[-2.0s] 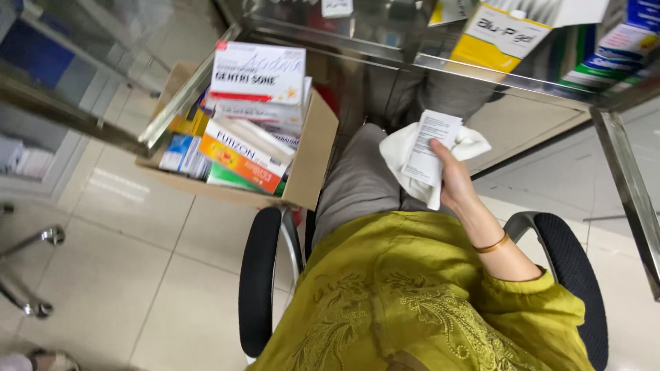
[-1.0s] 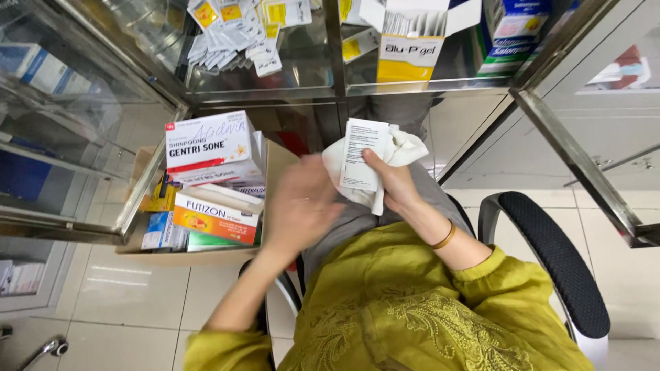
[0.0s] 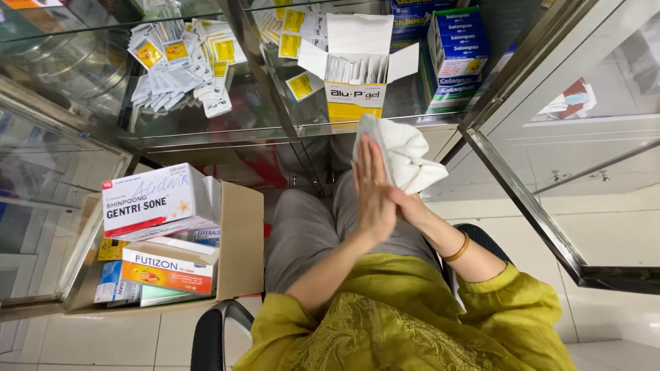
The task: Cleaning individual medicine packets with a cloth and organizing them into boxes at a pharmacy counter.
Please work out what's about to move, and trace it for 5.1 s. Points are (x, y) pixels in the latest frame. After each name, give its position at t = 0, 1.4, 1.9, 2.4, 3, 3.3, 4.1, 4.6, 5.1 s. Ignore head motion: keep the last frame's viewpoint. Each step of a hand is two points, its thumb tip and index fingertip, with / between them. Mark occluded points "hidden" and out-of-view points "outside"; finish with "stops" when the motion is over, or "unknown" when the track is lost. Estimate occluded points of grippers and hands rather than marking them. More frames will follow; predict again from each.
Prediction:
white cleaning cloth: (404, 155) (421, 134) (425, 160) (401, 172) (399, 159) (397, 161) (399, 158) (401, 157) (406, 155)
Alu-P gel sachet: (369, 149) (382, 153) (397, 163) (378, 133) (339, 62) hidden hidden hidden hidden
left hand: (388, 180)/(368, 139) (367, 156)/(372, 129) (400, 162)/(388, 125) (351, 121)/(352, 117) (334, 58)/(333, 61) (356, 62)/(353, 67) (347, 72)/(340, 69) (358, 77)/(345, 87) (380, 81)/(364, 62)
right hand: (400, 182)/(377, 145) (424, 151)/(407, 141) (423, 162)/(396, 144) (405, 152)/(401, 141) (413, 152)/(410, 137) (413, 153)/(408, 138) (415, 152)/(408, 138) (416, 149)/(410, 133) (423, 147)/(416, 129)

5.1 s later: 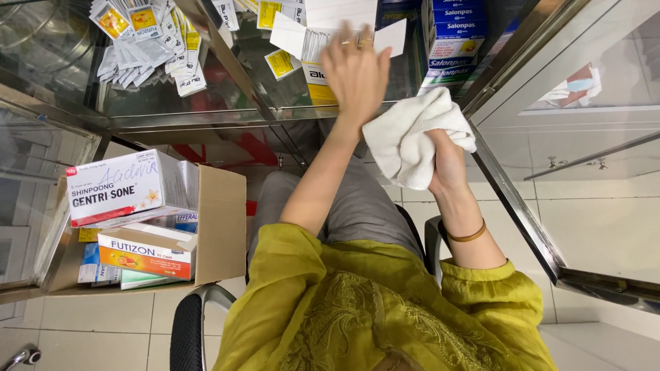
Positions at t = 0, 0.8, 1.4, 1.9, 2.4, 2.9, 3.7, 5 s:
white cleaning cloth: (409, 136) (402, 136) (399, 138) (396, 126) (383, 179) (378, 181) (417, 137) (408, 138)
Alu-P gel sachet: (283, 63) (281, 61) (301, 78) (356, 126) (364, 170) (336, 126) (415, 171) (338, 29)
left hand: (385, 51)/(369, 28) (310, 75)/(287, 50) (301, 99)/(304, 100) (346, 135)/(342, 110) (356, 161)/(351, 104) (339, 140)/(327, 94) (413, 162)/(394, 117) (318, 26)/(316, 28)
right hand: (428, 128)/(422, 108) (421, 125)/(412, 110) (417, 127)/(408, 114) (410, 136)/(402, 116) (381, 185)/(376, 146) (374, 189)/(371, 151) (419, 153)/(392, 124) (425, 126)/(422, 111)

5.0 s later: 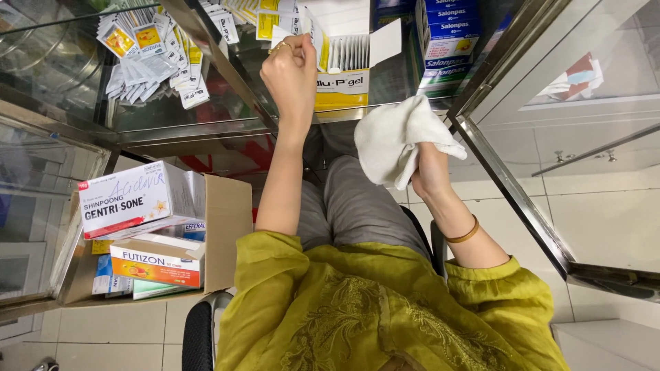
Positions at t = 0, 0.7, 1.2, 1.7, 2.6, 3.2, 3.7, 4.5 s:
white cleaning cloth: (400, 139) (401, 142) (399, 140) (396, 145) (395, 143) (394, 144) (387, 146) (356, 198)
Alu-P gel sachet: (194, 91) (194, 91) (194, 91) (211, 93) (231, 97) (233, 92) (246, 145) (311, 168)
Alu-P gel sachet: hidden hidden hidden hidden (182, 79) (204, 82) stops
Alu-P gel sachet: hidden hidden hidden hidden (233, 102) (223, 104) (212, 106) (212, 106)
left hand: (305, 36)/(303, 38) (324, 58)/(322, 58) (197, 96)/(191, 93) (213, 77)/(188, 61) (210, 90)/(193, 89) (231, 84)/(225, 79) (215, 127)/(214, 121) (297, 140)/(271, 101)
right hand: (416, 127)/(413, 112) (418, 128)/(414, 112) (421, 128)/(416, 112) (418, 136)/(414, 121) (415, 131)/(411, 119) (412, 131)/(410, 117) (397, 147)/(389, 138) (374, 173)/(355, 150)

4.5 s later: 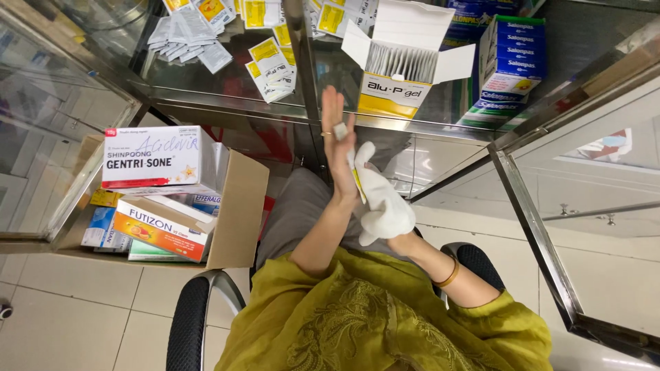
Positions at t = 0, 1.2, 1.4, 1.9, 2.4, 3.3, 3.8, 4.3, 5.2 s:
white cleaning cloth: (384, 204) (424, 190) (429, 183) (449, 168) (444, 160) (443, 159) (442, 159) (443, 159) (434, 161)
Alu-P gel sachet: (352, 165) (406, 144) (408, 140) (413, 125) (386, 41) (392, 45) hidden hidden hidden
left hand: (349, 134)/(329, 91) (420, 150)/(395, 101) (409, 147)/(392, 110) (376, 108)/(379, 107) (380, 28)/(377, 29) (392, 27)/(386, 32) (400, 39)/(392, 47) (389, 62)/(383, 64) (286, 78)/(271, 55)
right hand: (409, 184)/(391, 158) (428, 177)/(417, 157) (426, 167)/(425, 150) (453, 152)/(456, 136) (461, 150)/(464, 133) (462, 149)/(462, 132) (461, 149)/(460, 133) (461, 151)/(460, 133) (457, 148)/(450, 134)

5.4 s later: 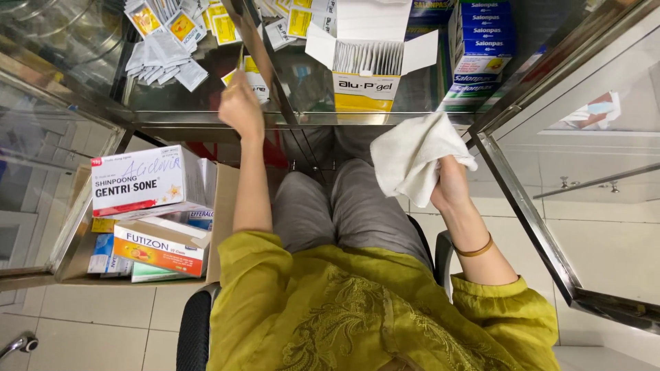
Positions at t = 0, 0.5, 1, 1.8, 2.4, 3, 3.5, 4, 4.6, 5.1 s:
white cleaning cloth: (416, 156) (393, 160) (414, 165) (400, 181) (442, 152) (430, 167) (422, 151) stops
Alu-P gel sachet: (240, 64) (334, 135) (397, 161) (374, 150) (424, 168) (391, 120) (363, 94) (351, 42) hidden hidden
left hand: (249, 81)/(245, 73) (296, 113)/(304, 107) (416, 169)/(391, 119) (359, 134)/(356, 104) (427, 191)/(409, 140) (389, 154)/(376, 114) (328, 94)/(330, 89) (344, 34)/(340, 37) (350, 48)/(349, 50) (353, 57)/(349, 60)
right hand: (437, 142)/(430, 127) (410, 159)/(398, 146) (410, 174)/(387, 153) (399, 168)/(387, 148) (443, 165)/(421, 127) (419, 146)/(417, 123) (437, 138)/(438, 123) (440, 137)/(437, 124) stops

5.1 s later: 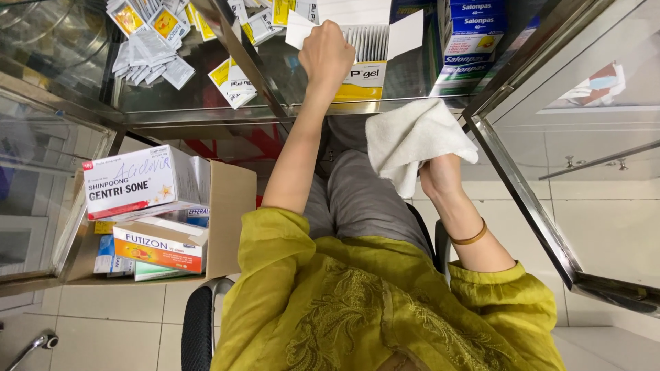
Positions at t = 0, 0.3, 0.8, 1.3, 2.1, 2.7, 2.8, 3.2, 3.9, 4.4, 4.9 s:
white cleaning cloth: (415, 140) (412, 141) (397, 142) (378, 107) (374, 115) (369, 117) (370, 118) (371, 119) (369, 117) (370, 114) (365, 111)
left hand: (341, 44)/(337, 48) (324, 44)/(324, 46) (311, 41)/(311, 35) (339, 38)/outside (347, 54)/(346, 41) (345, 62)/(348, 53) (345, 65)/(348, 53) (355, 61)/(348, 63) stops
right hand: (429, 126)/(426, 114) (425, 126)/(422, 114) (405, 141)/(419, 78) (381, 106)/(364, 46) (382, 117)/(365, 65) (387, 117)/(367, 70) (387, 116)/(370, 67) (388, 111)/(374, 61) (384, 107)/(367, 63) (384, 103)/(367, 64) (381, 99)/(362, 65)

